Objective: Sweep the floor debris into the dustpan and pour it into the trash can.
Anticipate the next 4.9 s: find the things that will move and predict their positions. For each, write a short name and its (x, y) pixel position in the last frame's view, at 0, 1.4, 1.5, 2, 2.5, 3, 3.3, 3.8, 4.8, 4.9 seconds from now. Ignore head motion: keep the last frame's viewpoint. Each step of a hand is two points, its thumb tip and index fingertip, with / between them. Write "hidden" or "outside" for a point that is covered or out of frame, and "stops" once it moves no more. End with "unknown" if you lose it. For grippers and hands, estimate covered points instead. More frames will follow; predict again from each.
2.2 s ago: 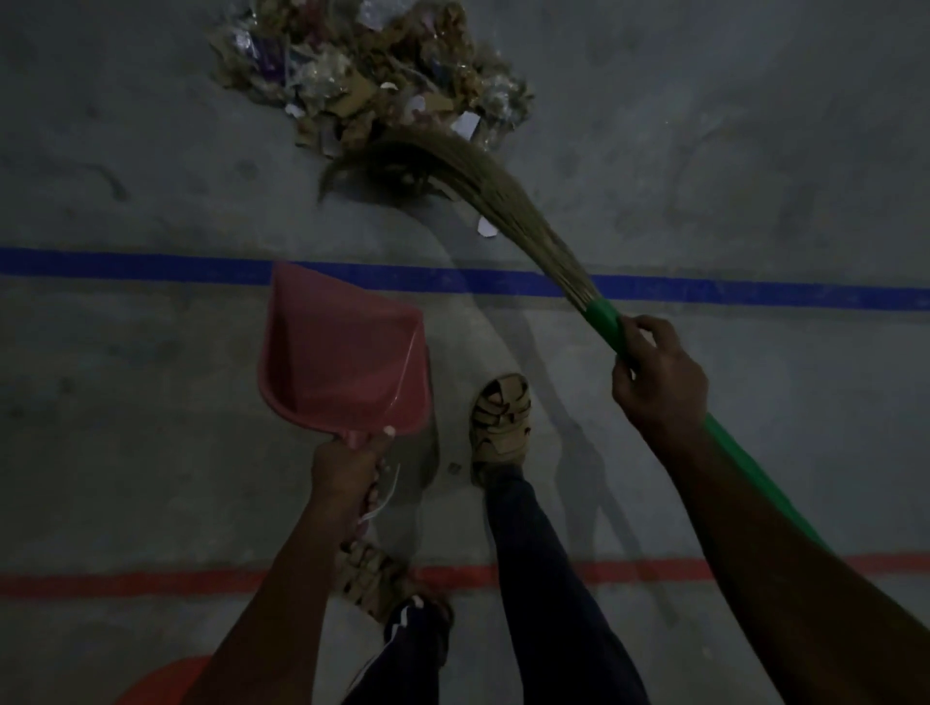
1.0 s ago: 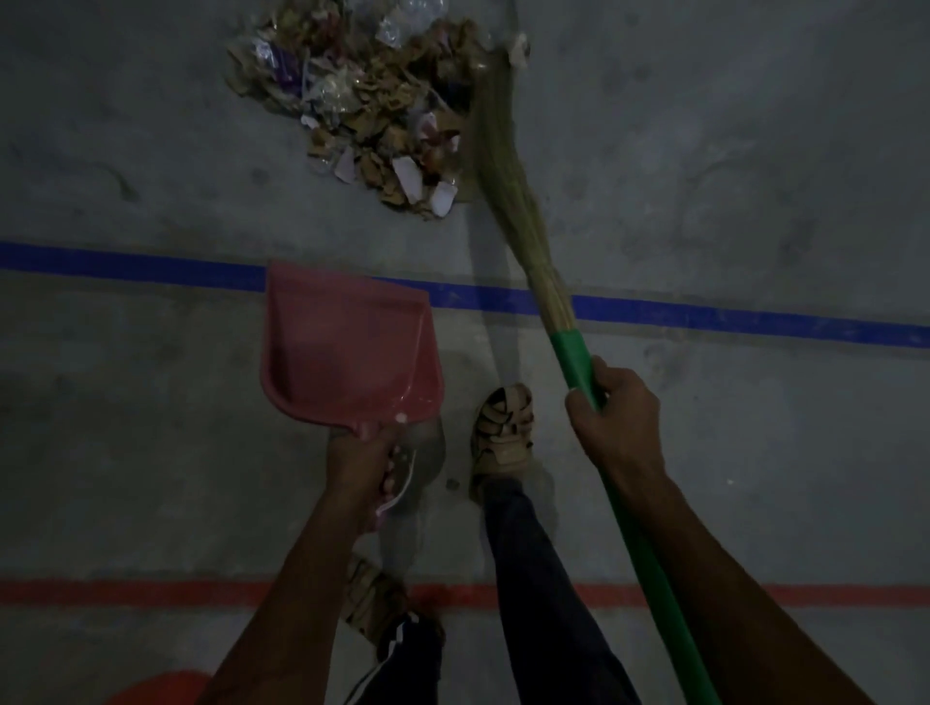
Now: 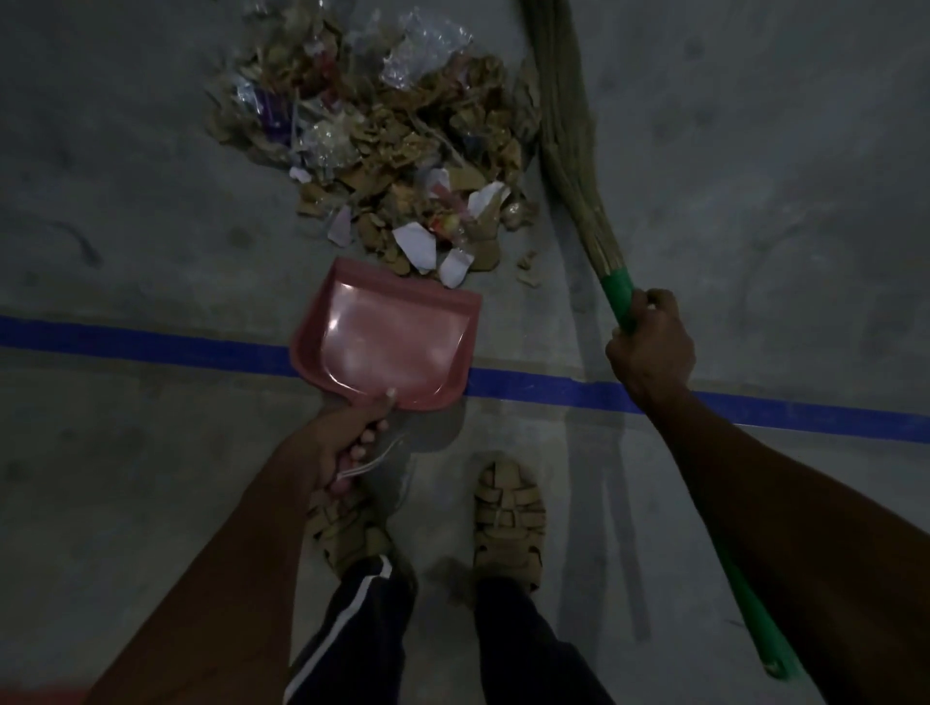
pink plastic dustpan: (388, 340) (366, 328) (370, 327) (374, 326) (372, 302) hidden hidden hidden hidden hidden
grass broom with green handle: (606, 254) (568, 351) (585, 333) (542, 327) (563, 364) (865, 545) hidden hidden hidden hidden
pile of cardboard, paper and plastic scraps: (381, 142) (345, 216) (355, 214) (352, 202) (341, 181) hidden hidden hidden hidden hidden
left hand: (397, 392)/(380, 424) (378, 358)/(357, 386) (381, 359)/(363, 388) (383, 361)/(366, 390) (392, 343)/(373, 384) unknown
right hand: (618, 333)/(635, 304) (626, 452)/(627, 415) (635, 430)/(635, 391) (588, 406)/(587, 371) (619, 468)/(627, 413) outside unknown

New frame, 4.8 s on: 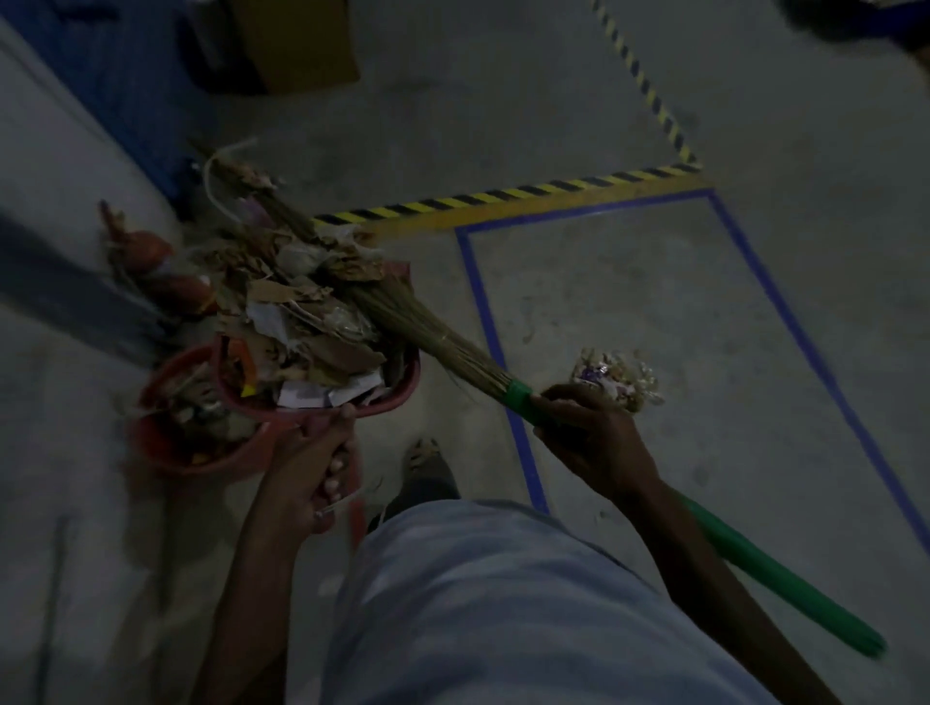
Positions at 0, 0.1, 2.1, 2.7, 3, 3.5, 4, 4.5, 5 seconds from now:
pink plastic dustpan: (315, 369) (279, 391) (78, 425) (111, 437) (150, 425) (277, 410) (330, 446) (342, 429) (367, 410)
grass broom with green handle: (487, 374) (453, 380) (207, 362) (243, 364) (306, 364) (408, 391) (394, 420) (461, 422) (452, 415)
pile of cardboard, paper and plastic scraps: (305, 313) (262, 331) (73, 385) (575, 385) stops
left hand: (348, 406)/(342, 449) (318, 425)/(312, 466) (121, 426)/(112, 429) (149, 446)/(126, 468) (188, 444)/(171, 461) (319, 427)/(316, 453) (365, 466)/(364, 480) (370, 449)/(367, 472) (391, 437)/(388, 454)
right hand: (540, 430)/(532, 397) (510, 429)/(499, 397) (237, 386)/(237, 367) (269, 386)/(276, 370) (332, 395)/(343, 381) (430, 410)/(439, 404) (414, 430)/(416, 423) (478, 447)/(483, 438) (464, 443)/(469, 433)

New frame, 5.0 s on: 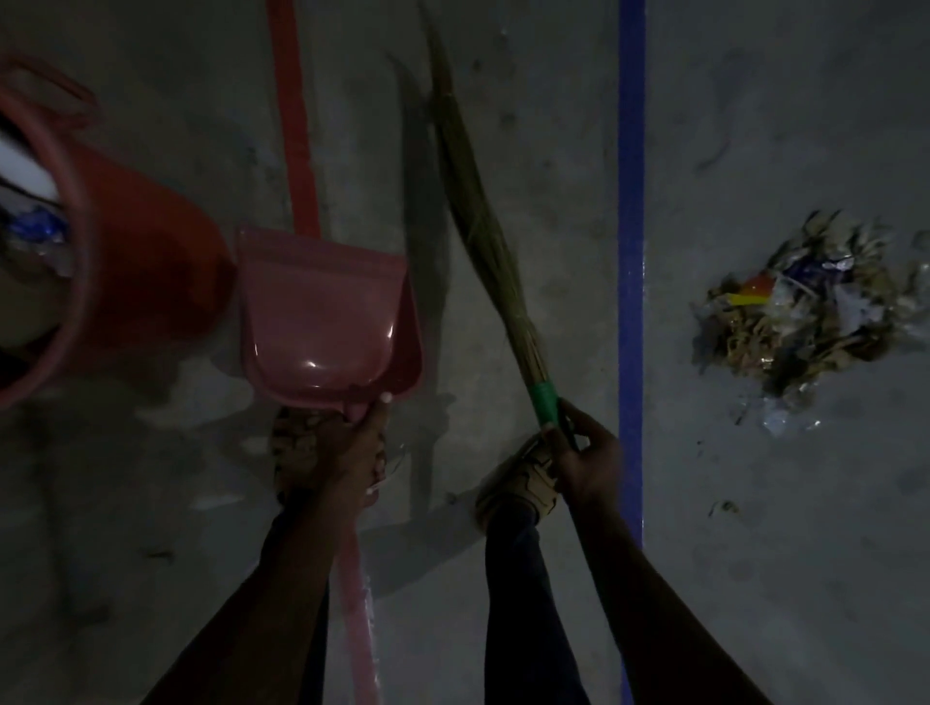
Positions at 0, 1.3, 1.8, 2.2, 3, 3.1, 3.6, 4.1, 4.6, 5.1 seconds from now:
pink plastic dustpan: (330, 321) (626, 300) (669, 338) (669, 366) (632, 410) (655, 412) (729, 430) (778, 412) (747, 318) (771, 240)
grass broom with green handle: (527, 349) (736, 503) (759, 560) (760, 644) (712, 605) (738, 620) (787, 603) (843, 567) (858, 373) (860, 412)
pile of cardboard, paper and plastic scraps: (811, 313) (918, 360) outside outside outside outside outside outside outside outside
left hand: (386, 389)/(374, 437) (607, 381)/(584, 402) (635, 413)/(605, 434) (622, 435)/(594, 449) (585, 474)/(550, 477) (604, 475)/(571, 478) (678, 490)/(649, 480) (730, 477)/(699, 468) (714, 391)/(697, 407) (741, 319)/(716, 341)
right hand: (548, 426)/(560, 398) (714, 583)/(734, 571) (708, 628)/(743, 625) (682, 697)/outside (657, 654)/(677, 654) (673, 667)/(700, 672) (741, 639)/(755, 641) (784, 617)/(809, 620) (833, 433)/(839, 418) (852, 479)/(848, 469)

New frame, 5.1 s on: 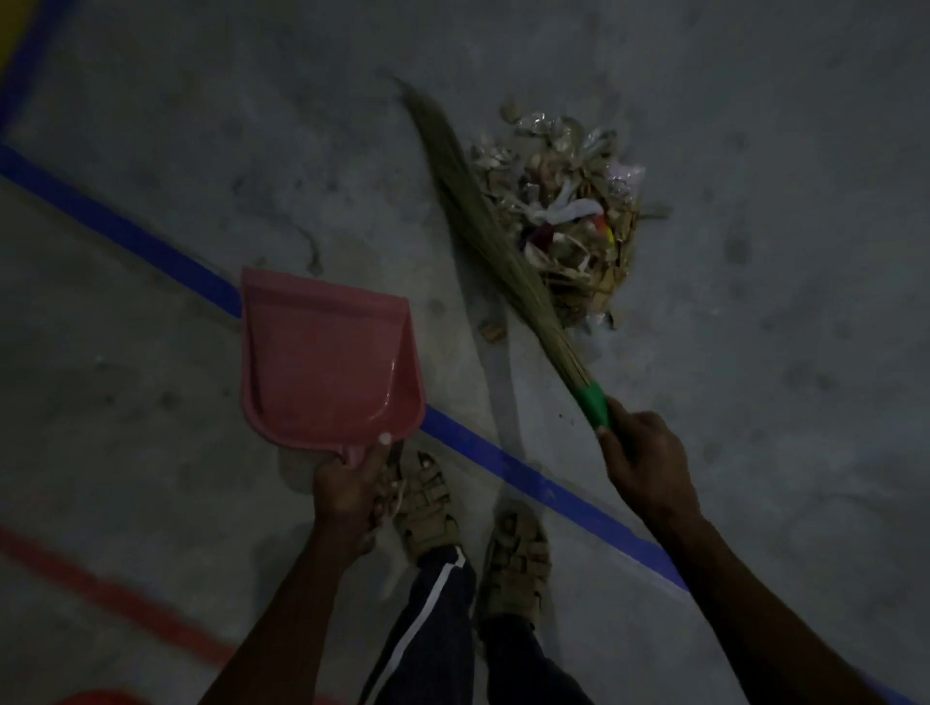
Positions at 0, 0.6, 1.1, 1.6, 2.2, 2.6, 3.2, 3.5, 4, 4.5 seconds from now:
pink plastic dustpan: (331, 365) (465, 397) (510, 387) (529, 335) (536, 322) (562, 287) hidden hidden hidden hidden
grass broom with green handle: (564, 356) (687, 313) (697, 313) (651, 344) (618, 390) (661, 382) outside hidden hidden hidden
pile of cardboard, paper and plastic scraps: (562, 215) (562, 233) (562, 233) (549, 228) (505, 279) (537, 223) outside hidden hidden hidden
left hand: (385, 431)/(384, 470) (469, 457)/(460, 492) (509, 430)/(502, 467) (521, 368)/(499, 399) (527, 364)/(509, 386) (557, 360)/(536, 387) unknown
right hand: (602, 429)/(609, 400) (685, 395)/(728, 364) (694, 392)/(719, 361) (668, 421)/(680, 386) (657, 464)/(658, 427) (707, 481)/(709, 443) outside unknown

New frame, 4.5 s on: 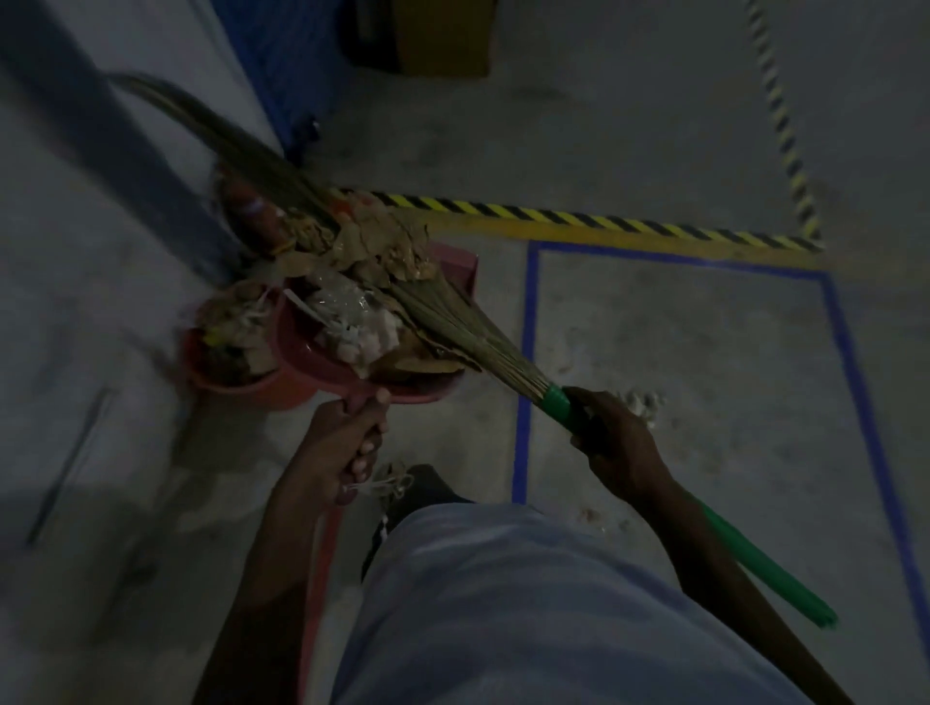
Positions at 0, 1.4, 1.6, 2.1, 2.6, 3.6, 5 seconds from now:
pink plastic dustpan: (372, 334) (113, 262) (132, 279) (171, 303) (153, 316) (175, 279) (588, 258)
grass broom with green handle: (519, 372) (234, 265) (228, 280) (226, 282) (221, 280) (333, 281) (631, 367)
pile of cardboard, paper and plastic scraps: (356, 283) (152, 272) (171, 286) (202, 294) (623, 420) stops
left hand: (386, 391)/(376, 427) (138, 279)/(132, 308) (150, 297)/(140, 319) (190, 315)/(175, 322) (176, 329)/(157, 331) (198, 308)/(182, 324) (574, 292)/(559, 295)
right hand: (578, 438)/(568, 391) (285, 290)/(279, 268) (267, 302)/(266, 282) (243, 305)/(249, 284) (244, 297)/(243, 277) (350, 319)/(360, 295) (613, 394)/(629, 397)

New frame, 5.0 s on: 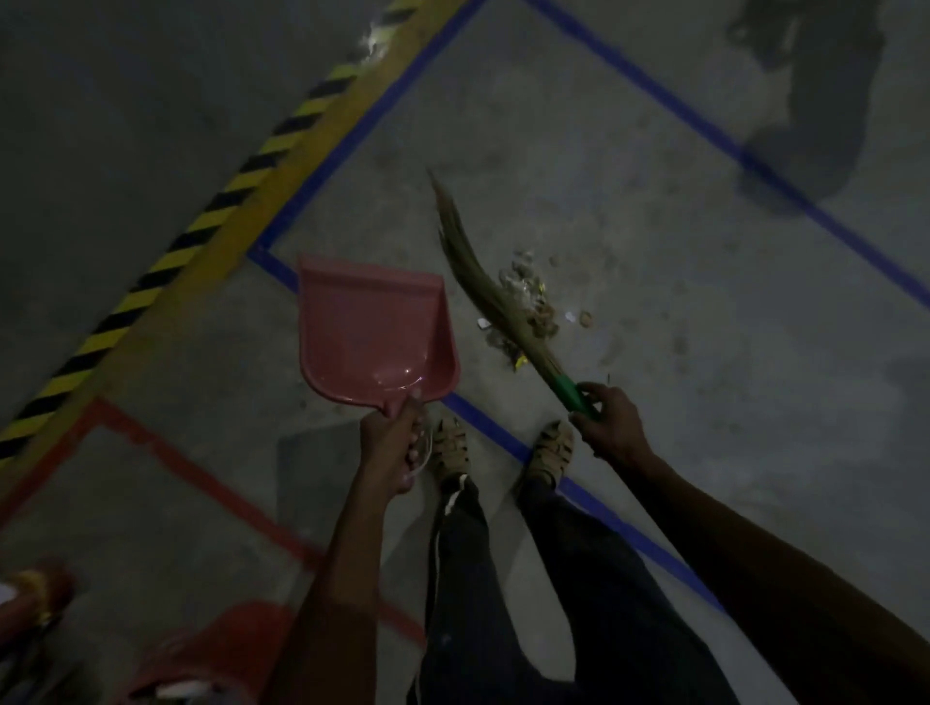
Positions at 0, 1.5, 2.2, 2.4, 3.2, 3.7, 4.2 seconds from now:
pink plastic dustpan: (376, 334) (517, 336) (525, 343) (537, 348) (532, 416) (542, 427) (540, 418)
grass broom with green handle: (543, 360) (599, 393) (606, 412) (605, 450) (659, 441) (638, 467) (638, 457)
pile of cardboard, paper and plastic scraps: (523, 310) (591, 333) (599, 351) (606, 376) (598, 375) (588, 376) (583, 371)
left hand: (417, 391)/(412, 422) (533, 367)/(533, 386) (535, 377)/(528, 396) (539, 384)/(525, 397) (525, 447)/(509, 454) (534, 454)/(521, 469) (524, 439)/(510, 452)
right hand: (570, 419)/(578, 392) (611, 433)/(615, 425) (612, 444)/(614, 446) (607, 492)/(611, 489) (644, 482)/(663, 475) (630, 514)/(646, 494) (624, 498)/(643, 484)

